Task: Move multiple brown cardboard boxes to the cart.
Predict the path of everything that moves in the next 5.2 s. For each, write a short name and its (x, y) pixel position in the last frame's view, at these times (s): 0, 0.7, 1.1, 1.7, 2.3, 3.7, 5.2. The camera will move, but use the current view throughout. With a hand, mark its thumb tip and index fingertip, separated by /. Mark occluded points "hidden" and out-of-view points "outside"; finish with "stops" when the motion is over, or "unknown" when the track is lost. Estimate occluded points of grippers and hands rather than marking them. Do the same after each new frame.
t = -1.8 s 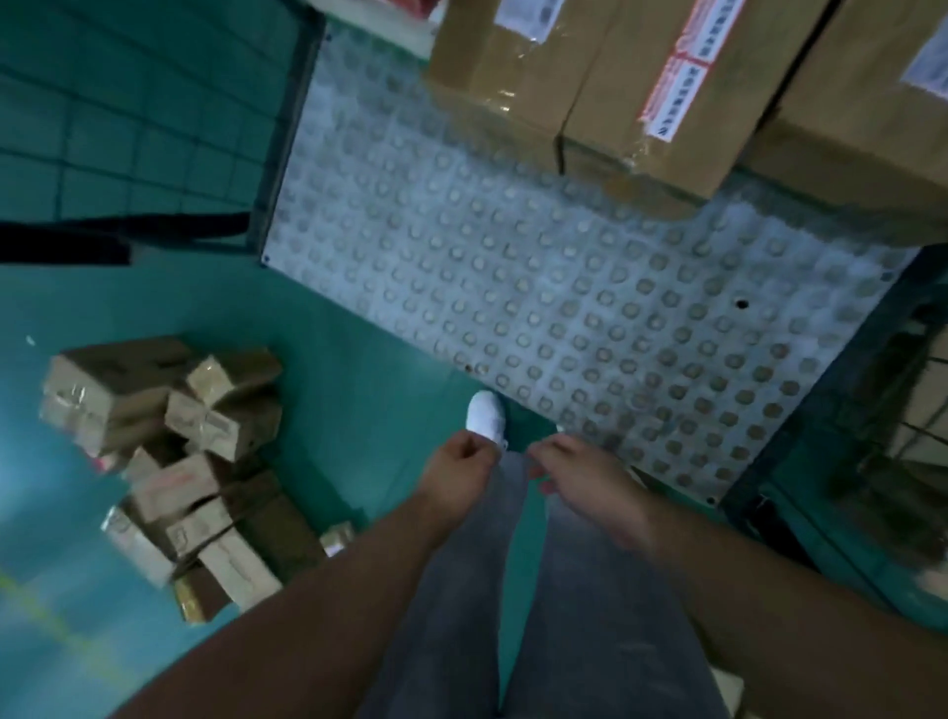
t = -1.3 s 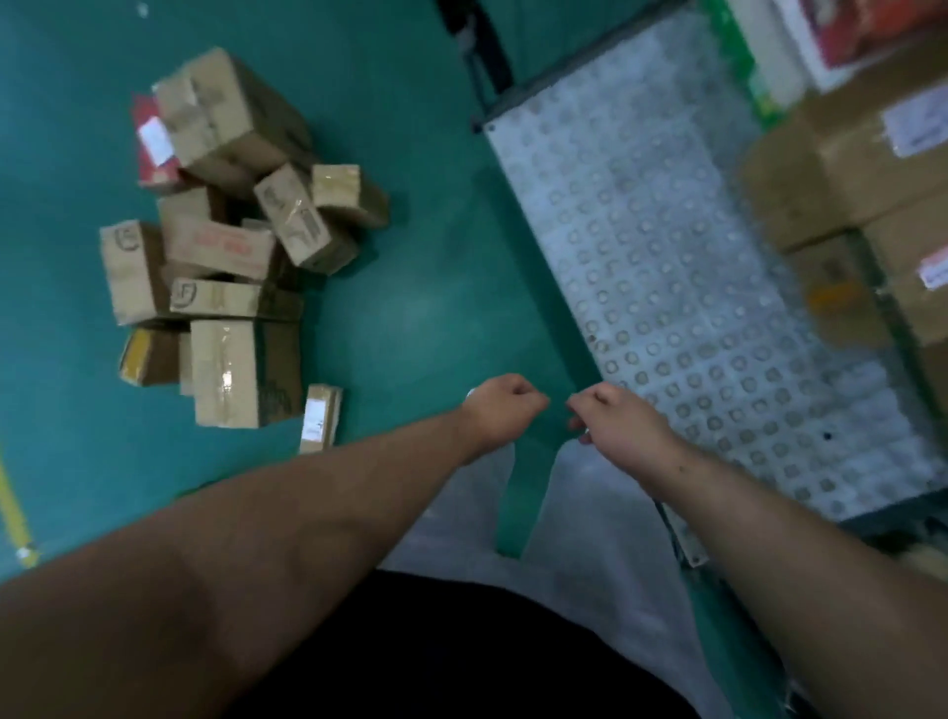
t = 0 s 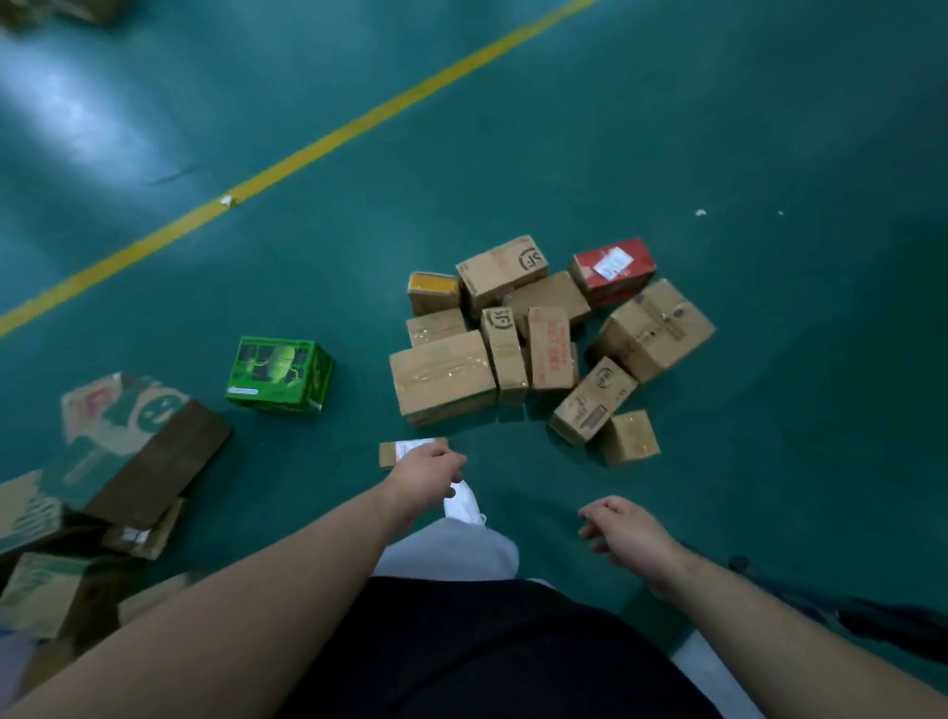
brown cardboard box with green print: (443, 377) (443, 377) (443, 377) (439, 375) (495, 318) outside outside
left hand: (463, 458)/(463, 469) (392, 430)/(396, 437) (413, 402)/(413, 404) (402, 392)/(396, 390) (416, 279)/(424, 269) outside outside
right hand: (587, 509)/(582, 522) (477, 400)/(480, 409) (469, 386)/(479, 385) (472, 369)/(482, 372) (561, 278)/(557, 273) unknown

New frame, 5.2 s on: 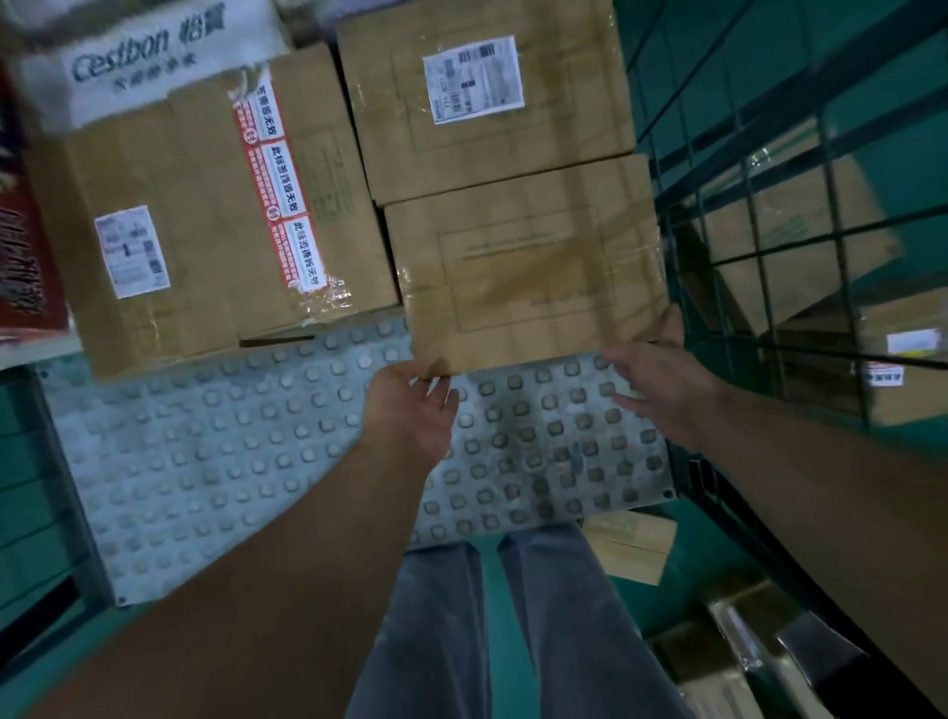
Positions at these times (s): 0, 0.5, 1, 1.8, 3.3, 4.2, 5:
left hand: (428, 372)/(444, 358) (321, 589)/(361, 572) outside outside outside outside outside
right hand: (607, 345)/(664, 307) (546, 565)/(539, 587) outside outside outside outside outside

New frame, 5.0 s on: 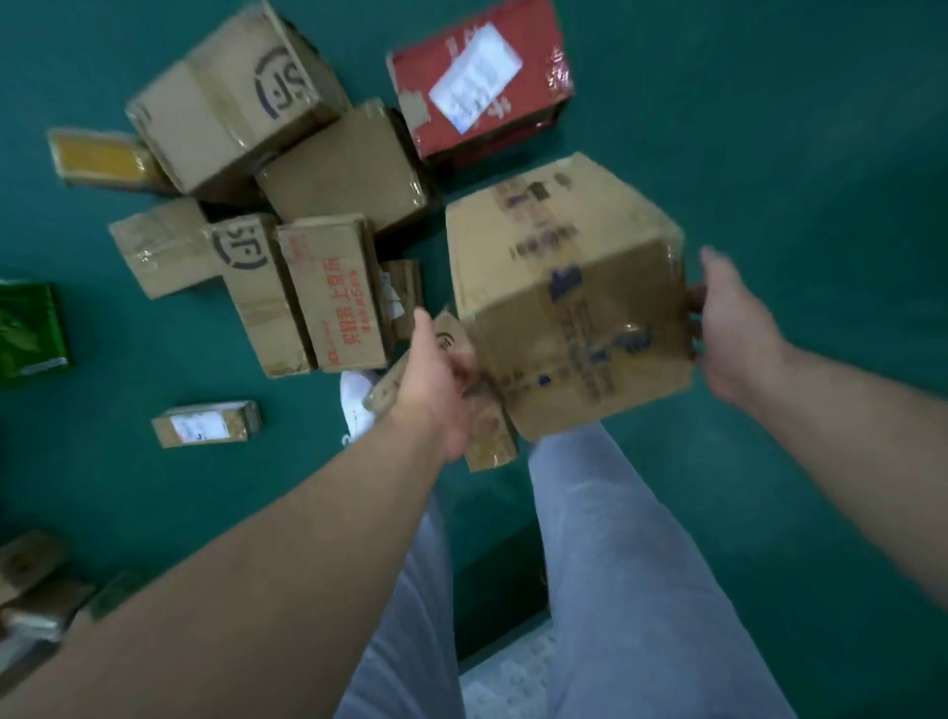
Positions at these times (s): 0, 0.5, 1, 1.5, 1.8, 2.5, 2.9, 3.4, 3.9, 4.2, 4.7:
brown cardboard box with blue-printed tape: (569, 293) (488, 496) outside outside outside outside outside outside outside outside outside
left hand: (433, 306)/(502, 346) (274, 527)/(306, 524) outside outside outside outside outside outside outside outside outside
right hand: (692, 265)/(670, 302) (602, 570)/(599, 616) outside outside outside outside outside outside outside outside outside

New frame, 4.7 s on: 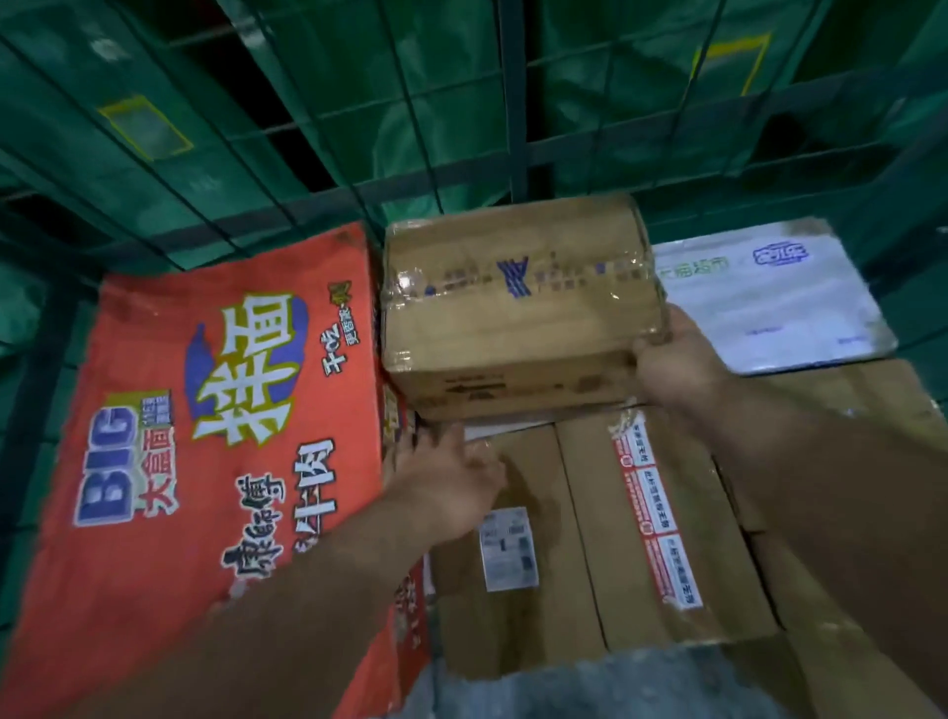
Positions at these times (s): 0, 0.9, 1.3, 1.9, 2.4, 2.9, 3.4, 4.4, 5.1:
left hand: (497, 447)/(469, 419) outside unknown
right hand: (624, 335)/(634, 304) outside unknown

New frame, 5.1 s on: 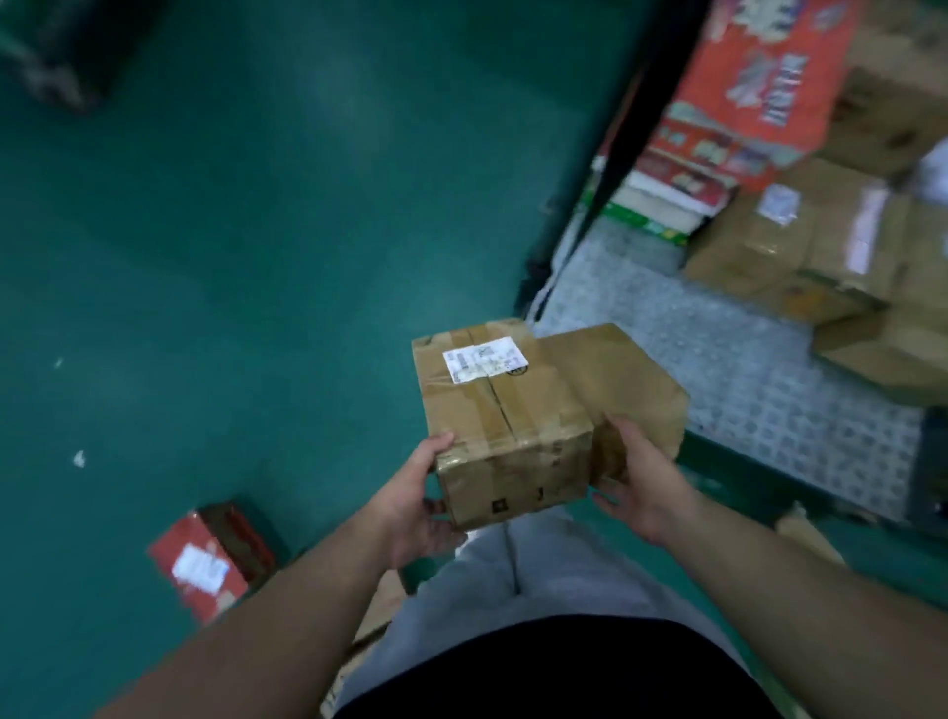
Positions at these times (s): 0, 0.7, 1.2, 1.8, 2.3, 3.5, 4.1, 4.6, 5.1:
brown cardboard box with oval logo and white label: (501, 420) outside outside outside outside outside outside outside outside
small brown taped cardboard box: (622, 388) outside outside outside outside outside outside outside outside
left hand: (458, 436)/(470, 464) outside/(867, 458) outside outside outside outside outside outside outside
right hand: (603, 411)/(599, 425) outside outside outside outside outside unknown

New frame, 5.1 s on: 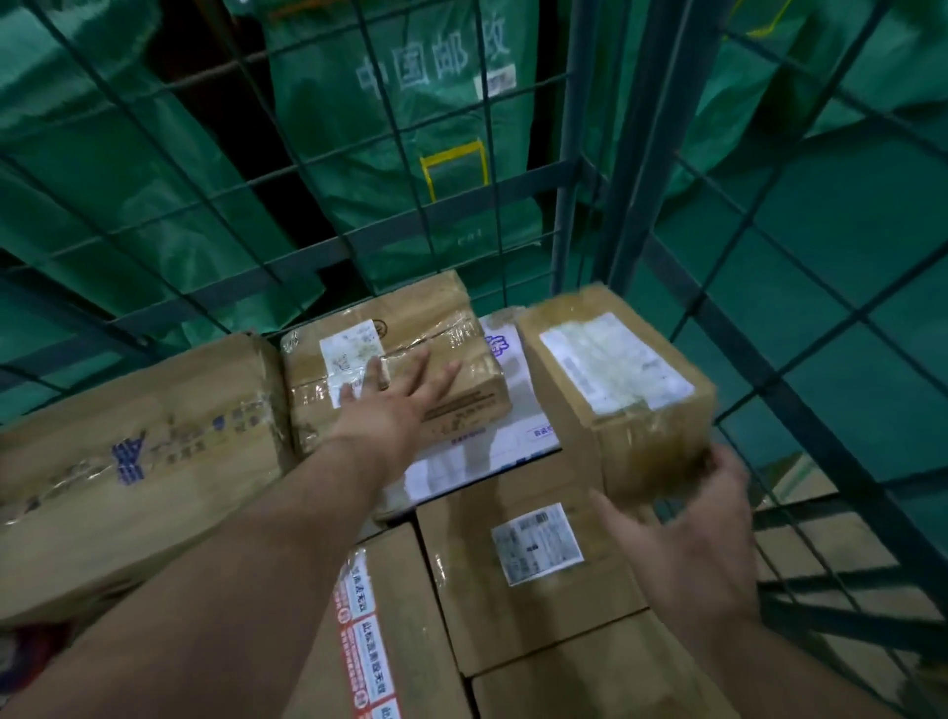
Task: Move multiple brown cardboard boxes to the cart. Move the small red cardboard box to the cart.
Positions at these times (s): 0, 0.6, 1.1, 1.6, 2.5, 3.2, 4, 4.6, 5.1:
small brown taped cardboard box: (618, 393) (550, 351) (540, 334) (554, 342) (554, 342) hidden hidden hidden hidden
left hand: (379, 434)/(455, 354) (364, 444)/(438, 362) (370, 445)/(450, 361) outside unknown
right hand: (578, 502)/(680, 430) (533, 385)/(534, 424) (524, 410)/(533, 396) outside unknown

